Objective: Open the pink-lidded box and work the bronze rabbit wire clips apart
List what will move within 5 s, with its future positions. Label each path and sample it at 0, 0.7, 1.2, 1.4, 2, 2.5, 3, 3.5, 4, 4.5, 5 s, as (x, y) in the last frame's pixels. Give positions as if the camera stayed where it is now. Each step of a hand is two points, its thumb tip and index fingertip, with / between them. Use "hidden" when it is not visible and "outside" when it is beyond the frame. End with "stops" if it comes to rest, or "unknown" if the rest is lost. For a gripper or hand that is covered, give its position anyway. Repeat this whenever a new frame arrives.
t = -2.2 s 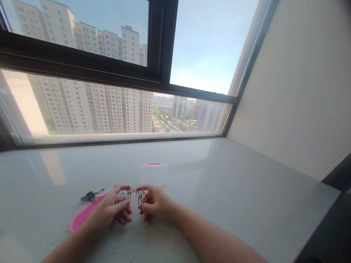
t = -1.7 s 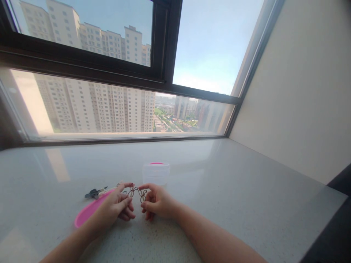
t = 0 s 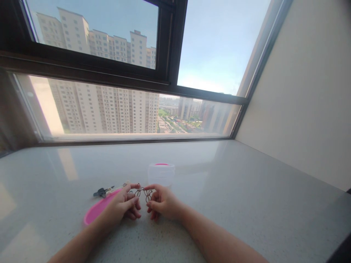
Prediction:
left hand: (142, 197)/(140, 189) (143, 198)/(142, 193) (143, 198)/(142, 194) (143, 199)/(143, 196) (145, 200)/(142, 200) (144, 200)/(140, 199) (144, 199)/(139, 196) (144, 202)/(138, 199) (144, 202)/(139, 198) stops
right hand: (146, 206)/(144, 191) (146, 205)/(147, 191) (146, 205)/(149, 192) (146, 205)/(150, 192) (148, 203)/(152, 194) (148, 199)/(150, 197) (148, 198)/(149, 195) (147, 200)/(152, 194) (147, 201)/(153, 193) (147, 201)/(152, 193) (149, 197)/(151, 193)

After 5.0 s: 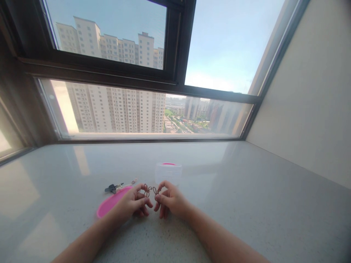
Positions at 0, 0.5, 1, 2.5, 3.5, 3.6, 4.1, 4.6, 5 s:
right hand: (157, 195)/(159, 192) (159, 190)/(159, 193) (159, 191)/(157, 194) (157, 203)/(158, 194) (157, 204)/(159, 197) (157, 203)/(158, 197) (156, 201)/(158, 196) stops

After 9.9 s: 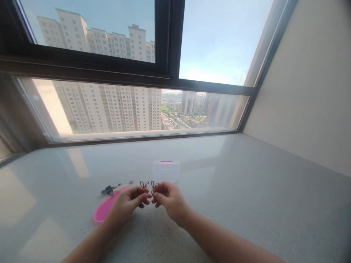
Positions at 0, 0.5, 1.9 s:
bronze rabbit wire clip: (144, 188) (149, 193) (151, 201)
bronze rabbit wire clip: (154, 188) (154, 193) (154, 196)
left hand: (151, 195)/(150, 196) (153, 202)/(152, 206) (154, 206)/(153, 210)
right hand: (152, 195)/(154, 193) (151, 203)/(156, 188) (154, 193)/(154, 194)

